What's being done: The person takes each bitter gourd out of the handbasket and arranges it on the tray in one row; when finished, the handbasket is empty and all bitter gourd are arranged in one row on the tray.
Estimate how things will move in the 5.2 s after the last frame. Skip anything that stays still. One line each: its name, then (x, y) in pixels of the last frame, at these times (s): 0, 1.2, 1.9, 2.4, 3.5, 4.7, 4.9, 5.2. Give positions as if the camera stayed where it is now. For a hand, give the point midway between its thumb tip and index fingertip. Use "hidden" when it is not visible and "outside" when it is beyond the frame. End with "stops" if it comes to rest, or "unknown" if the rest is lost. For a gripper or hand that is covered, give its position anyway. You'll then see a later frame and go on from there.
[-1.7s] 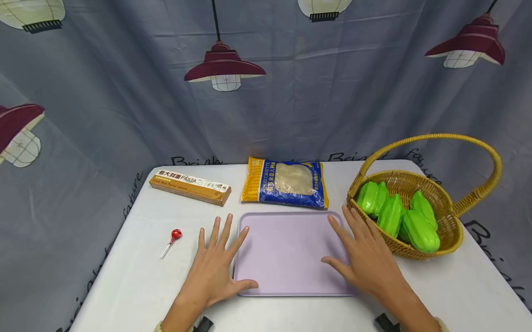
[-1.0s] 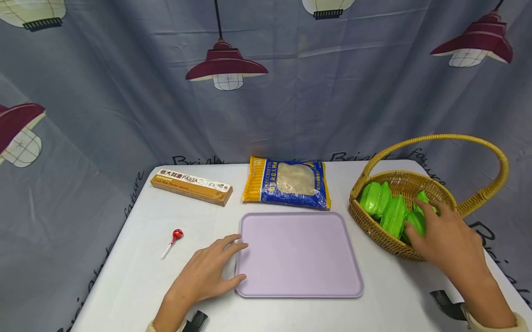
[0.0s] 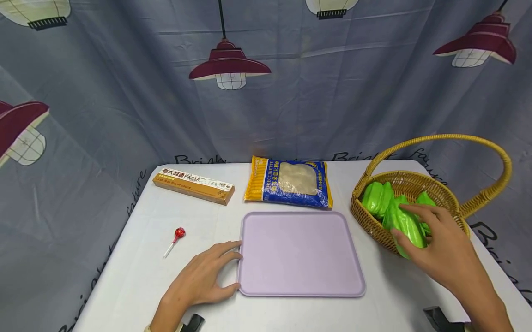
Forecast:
green bitter gourd: (405, 229) (295, 238) (266, 235) (256, 234) stops
right hand: (404, 222) (291, 237) (264, 234) (253, 231) (291, 219) (402, 209) (406, 211) (406, 212)

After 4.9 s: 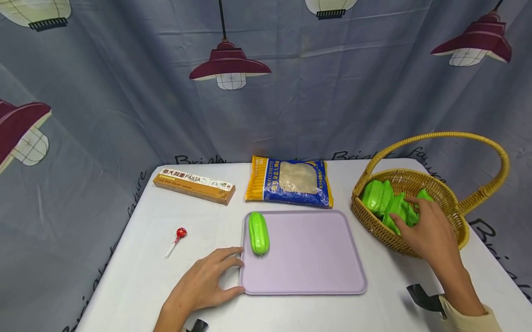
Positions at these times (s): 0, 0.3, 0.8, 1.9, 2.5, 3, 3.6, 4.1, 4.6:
green bitter gourd: (396, 212) (395, 212) (394, 209) (402, 207) (385, 209) (354, 221) (321, 229) (299, 233) (285, 232)
right hand: (406, 208) (406, 209) (399, 208) (406, 203) (391, 205) (359, 216) (322, 224) (299, 225) (286, 223)

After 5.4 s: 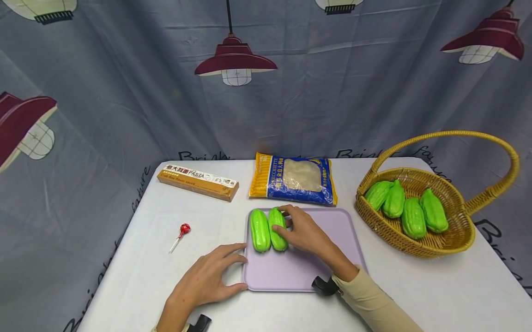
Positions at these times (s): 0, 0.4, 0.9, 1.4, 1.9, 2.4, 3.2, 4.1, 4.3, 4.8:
right hand: (280, 219) (286, 218) (312, 209) (352, 199) (383, 201) (403, 207) (416, 214) (420, 217) (422, 214) (416, 207)

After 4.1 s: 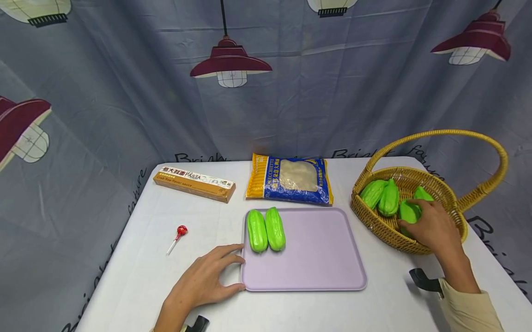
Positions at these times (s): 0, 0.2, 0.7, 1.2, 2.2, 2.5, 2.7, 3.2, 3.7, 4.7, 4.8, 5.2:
green bitter gourd: (410, 215) (412, 212) (408, 206) (382, 211) (324, 219) (313, 223) (306, 225) (297, 226) (294, 227) stops
right hand: (414, 214) (416, 212) (410, 204) (386, 210) (326, 220) (317, 222) (309, 223) (298, 225) (295, 225) (295, 225) (297, 223) (312, 214)

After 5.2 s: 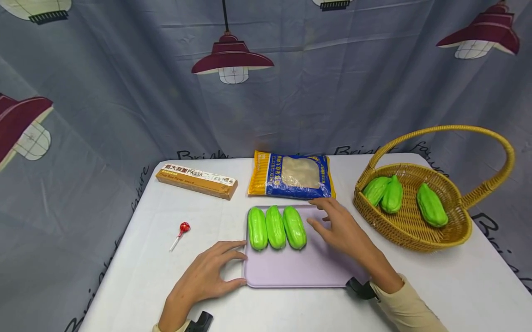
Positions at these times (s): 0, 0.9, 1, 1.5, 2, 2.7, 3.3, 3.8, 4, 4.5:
green bitter gourd: (376, 190) (376, 190) (376, 190) (376, 189) (375, 189) (377, 190) (382, 190) (388, 189) (387, 188) (381, 198)
right hand: (315, 211) (368, 194) (374, 192) (382, 188) (381, 185) (382, 191) (385, 192) (394, 189) (396, 190) (390, 200)

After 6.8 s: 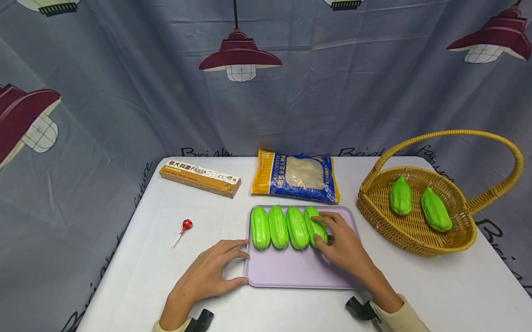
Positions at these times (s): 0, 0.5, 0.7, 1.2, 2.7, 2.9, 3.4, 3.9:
right hand: (320, 228) (319, 227) (321, 225) (344, 212) (398, 191) (398, 193) (396, 199) (398, 202)

